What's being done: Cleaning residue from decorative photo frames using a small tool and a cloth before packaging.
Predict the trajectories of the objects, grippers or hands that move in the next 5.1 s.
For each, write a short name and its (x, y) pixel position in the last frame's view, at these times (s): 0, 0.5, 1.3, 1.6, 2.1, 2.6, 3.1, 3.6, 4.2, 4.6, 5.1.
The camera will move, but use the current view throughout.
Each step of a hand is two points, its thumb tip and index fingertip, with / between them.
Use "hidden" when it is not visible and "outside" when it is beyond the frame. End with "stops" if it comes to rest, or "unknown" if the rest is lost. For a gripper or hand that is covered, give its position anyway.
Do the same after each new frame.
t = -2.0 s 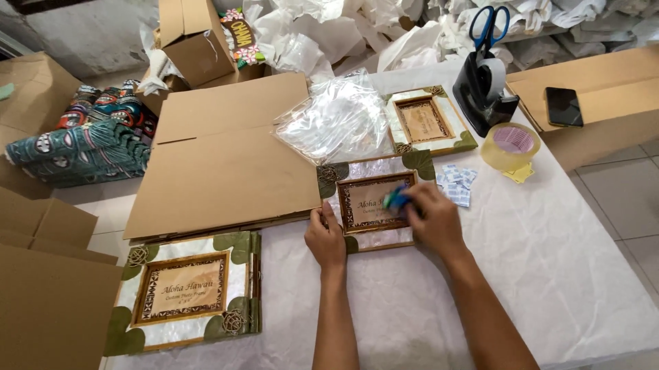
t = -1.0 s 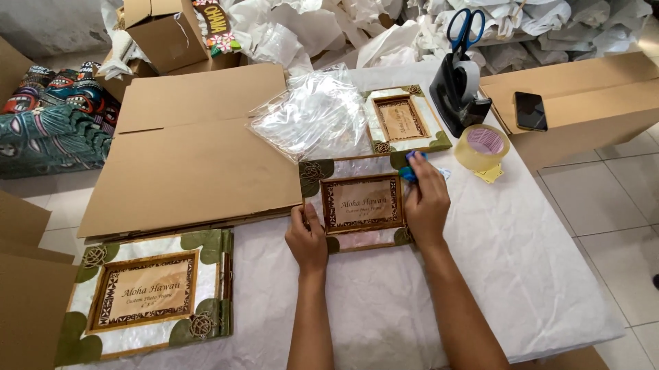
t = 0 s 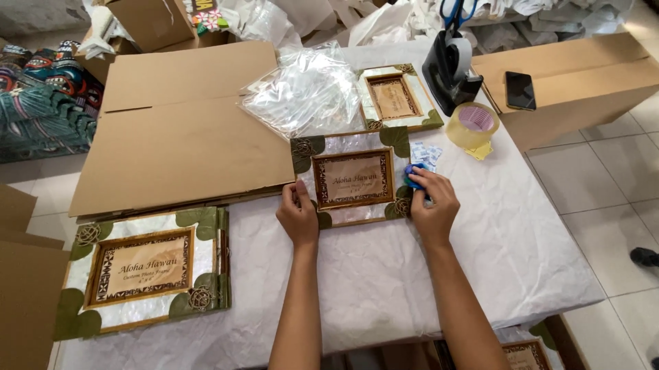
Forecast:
green and pearl photo frame: (353, 178) (350, 176) (350, 175) (350, 175) (355, 180) (356, 181) (357, 181) (366, 179) stops
small blue multicolored cloth: (414, 176) (409, 192) (369, 211) (419, 184) (412, 174) (405, 174) (418, 167) (428, 167) (417, 167) (436, 167) (422, 167)
left hand: (296, 181)/(304, 193) (293, 182)/(303, 193) (290, 185)/(302, 195) (290, 185)/(302, 196) (292, 185)/(304, 195) (293, 186)/(304, 195) (294, 187)/(305, 196) (308, 189)/(308, 183) stops
right hand: (421, 183)/(407, 176) (408, 191)/(405, 181) (364, 211)/(358, 204) (420, 180)/(418, 174) (410, 178)/(404, 174) (404, 180)/(395, 174) (411, 177)/(411, 158) (423, 170)/(424, 156) (418, 177)/(412, 164) (439, 175)/(438, 159) (424, 175)/(419, 161)

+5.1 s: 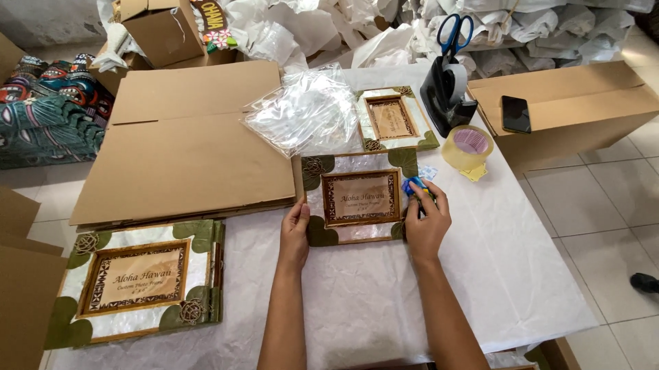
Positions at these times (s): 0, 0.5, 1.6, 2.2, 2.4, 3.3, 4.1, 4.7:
small blue multicolored cloth: (415, 187) (419, 189) (418, 193) (427, 195) (417, 193) (412, 197) (412, 198) (420, 197)

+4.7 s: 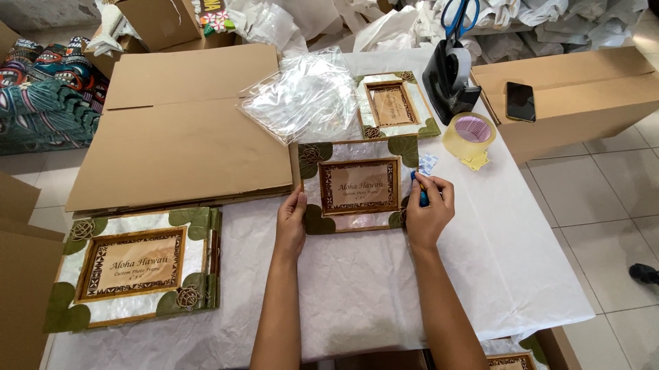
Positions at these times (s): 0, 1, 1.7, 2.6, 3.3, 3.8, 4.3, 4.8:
right hand: (419, 180)/(417, 173) (422, 179)/(420, 174) (426, 181)/(429, 174) (415, 180)/(415, 174) (423, 180)/(423, 175) (410, 181)/(411, 175) (424, 179)/(424, 176) (418, 180)/(427, 162)

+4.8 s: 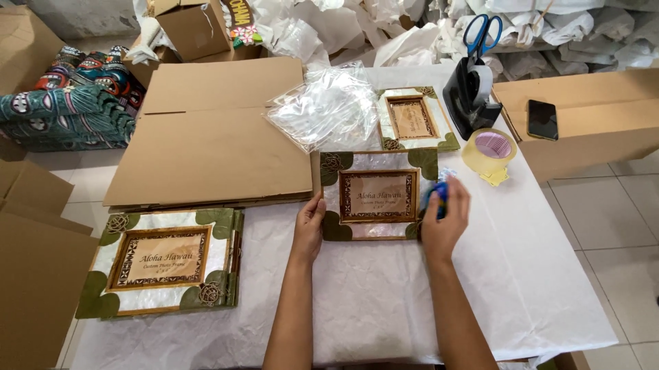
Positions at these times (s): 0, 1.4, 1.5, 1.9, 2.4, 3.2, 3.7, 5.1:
small blue multicolored cloth: (438, 196) (434, 197) (440, 197) (435, 202) (442, 202) (441, 205) (441, 207) (421, 173)
right hand: (437, 192)/(447, 175) (435, 196)/(431, 183) (436, 195)/(443, 180) (432, 201)/(433, 194) (440, 196)/(442, 190) (434, 197)/(437, 193) (435, 197)/(438, 198) (415, 173)/(419, 155)

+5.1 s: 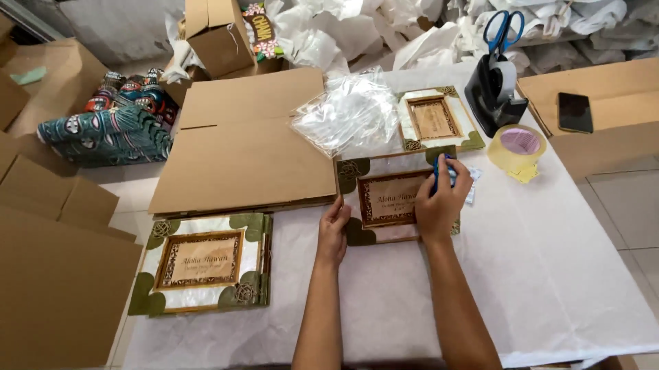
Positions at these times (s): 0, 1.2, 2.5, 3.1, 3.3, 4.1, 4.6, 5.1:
small blue multicolored cloth: (443, 173) (433, 161) (414, 165) (406, 176) (444, 168) (398, 172) (419, 166) (376, 181)
right hand: (437, 172)/(440, 155) (432, 183)/(431, 157) (420, 186)/(417, 154) (399, 183)/(397, 168) (453, 176)/(448, 160) (399, 186)/(389, 175) (418, 184)/(409, 167) (380, 193)/(370, 186)

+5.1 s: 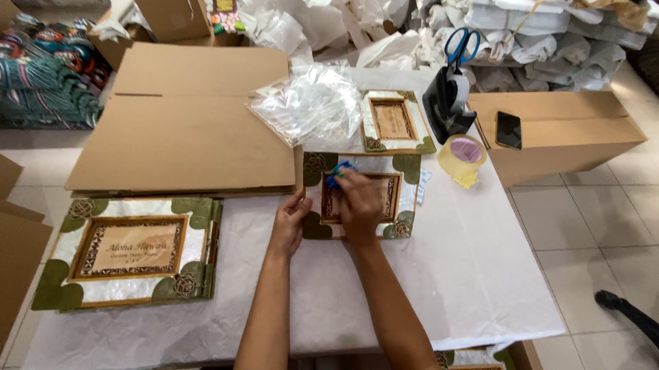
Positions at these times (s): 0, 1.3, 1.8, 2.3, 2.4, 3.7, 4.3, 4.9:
small blue multicolored cloth: (340, 174) (340, 161) (319, 166) (319, 179) (322, 180) (317, 196) (327, 188) (312, 202)
right hand: (343, 185)/(334, 178) (343, 180)/(328, 163) (315, 185)/(305, 167) (326, 191)/(314, 183) (334, 192)/(321, 184) (319, 204)/(312, 202) (329, 197)/(320, 194) (316, 211)/(309, 212)

